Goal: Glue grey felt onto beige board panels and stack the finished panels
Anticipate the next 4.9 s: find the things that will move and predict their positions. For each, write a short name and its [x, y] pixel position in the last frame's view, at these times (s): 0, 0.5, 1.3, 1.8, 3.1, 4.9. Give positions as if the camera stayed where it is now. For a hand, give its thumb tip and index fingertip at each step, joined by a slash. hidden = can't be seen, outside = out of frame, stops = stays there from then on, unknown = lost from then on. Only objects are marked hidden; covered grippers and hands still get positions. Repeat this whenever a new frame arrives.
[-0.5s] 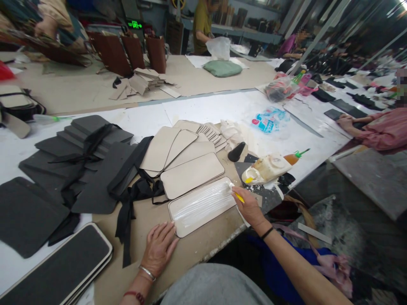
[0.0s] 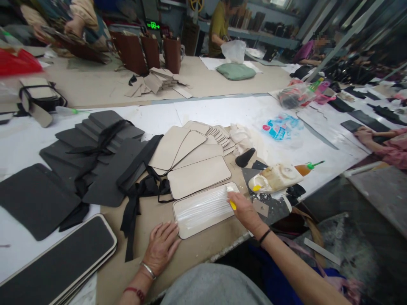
yellow-handled glue brush: [231, 200] [188, 224] [198, 228] [255, 205] [210, 163] hidden
left hand: [177, 238]/[180, 229] [178, 239]/[179, 229] [177, 240]/[180, 230] [177, 239]/[180, 230] [143, 179]/[147, 185] [98, 188]/[103, 187]
right hand: [229, 200]/[225, 197] [190, 228]/[182, 226] [197, 228]/[194, 225] [255, 204]/[254, 203] [206, 163]/[207, 168] unknown

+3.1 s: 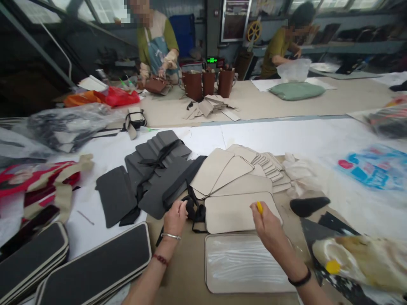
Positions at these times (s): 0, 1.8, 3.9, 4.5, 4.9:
yellow-handled glue brush: [259, 208] hidden hidden outside [311, 291]
grey felt piece: hidden [163, 187] [220, 288] outside [244, 279]
left hand: [185, 202]/[186, 208] [150, 198]/[154, 197] outside/[214, 304] outside [209, 273]/[204, 273]

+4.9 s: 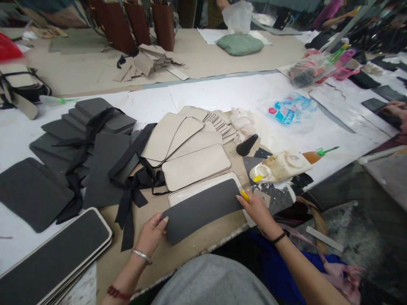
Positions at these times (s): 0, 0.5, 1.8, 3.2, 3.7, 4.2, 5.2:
yellow-handled glue brush: [246, 197] [245, 188] [243, 187] [254, 201] [256, 209] [263, 227] [331, 248]
beige board panel: [202, 188] [202, 188] [202, 188] [209, 197] [209, 199] [210, 211] [250, 250]
grey felt piece: [202, 210] [207, 200] [208, 199] [210, 197] [210, 199] [211, 210] [253, 247]
beige board panel: hidden hidden hidden hidden [217, 214] [217, 214] [203, 212]
left hand: [170, 217]/[169, 221] [176, 202]/[173, 209] [175, 211]/[171, 211] [171, 209]/[166, 211] [195, 227]/[199, 221] unknown
right hand: [238, 197]/[240, 200] [240, 188]/[242, 190] [238, 189]/[241, 188] [238, 189]/[244, 194] [239, 193]/[248, 197] [244, 209]/[254, 214] [288, 230]/[283, 223]

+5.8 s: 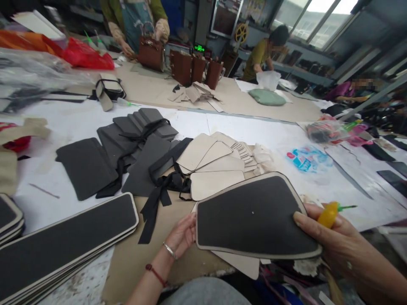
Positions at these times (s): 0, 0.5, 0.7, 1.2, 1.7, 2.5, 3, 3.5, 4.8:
yellow-handled glue brush: [320, 232] [267, 245] [256, 247] [255, 244] [257, 244] [206, 213] [208, 219] [209, 225] [272, 245]
beige board panel: [253, 218] [206, 228] [204, 229] [208, 229] [208, 229] [163, 223] [83, 239] [106, 204] [106, 204]
grey felt piece: [253, 218] [205, 228] [202, 230] [207, 230] [207, 230] [167, 222] [78, 240] [104, 205] [104, 205]
beige board panel: [234, 258] [234, 258] [234, 258] [234, 258] [234, 258] [234, 258] [234, 258] [222, 235] hidden
left hand: [195, 214]/[199, 215] [182, 219]/[181, 217] [180, 221]/[181, 218] [183, 218]/[180, 218] [180, 221]/[178, 221] [90, 241]/[93, 241] outside [138, 244]/[137, 233] unknown

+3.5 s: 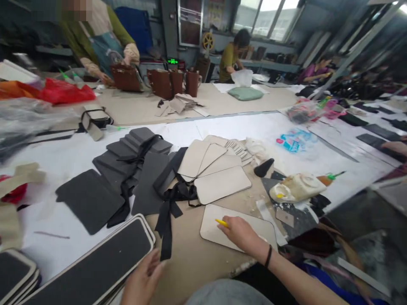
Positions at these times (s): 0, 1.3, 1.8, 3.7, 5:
yellow-handled glue brush: [224, 224] [284, 226] [343, 198] [295, 178] hidden
beige board panel: [238, 230] hidden [229, 212] [238, 211] [238, 211]
right hand: [221, 226]/[225, 228] [283, 226]/[282, 229] [351, 187]/[328, 192] [292, 169]/[294, 177] unknown

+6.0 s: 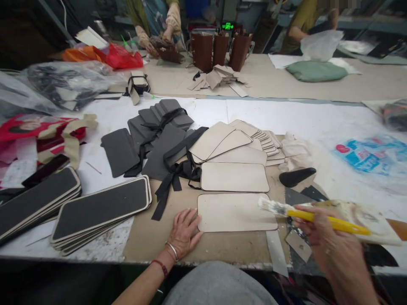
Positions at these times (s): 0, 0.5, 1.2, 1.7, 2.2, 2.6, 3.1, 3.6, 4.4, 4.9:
yellow-handled glue brush: [308, 217] [220, 204] [227, 204] [233, 205] [232, 207] [279, 211] [249, 205] [250, 201] [268, 213] [220, 224]
right hand: [313, 209]/[304, 209] [221, 199]/[222, 202] unknown

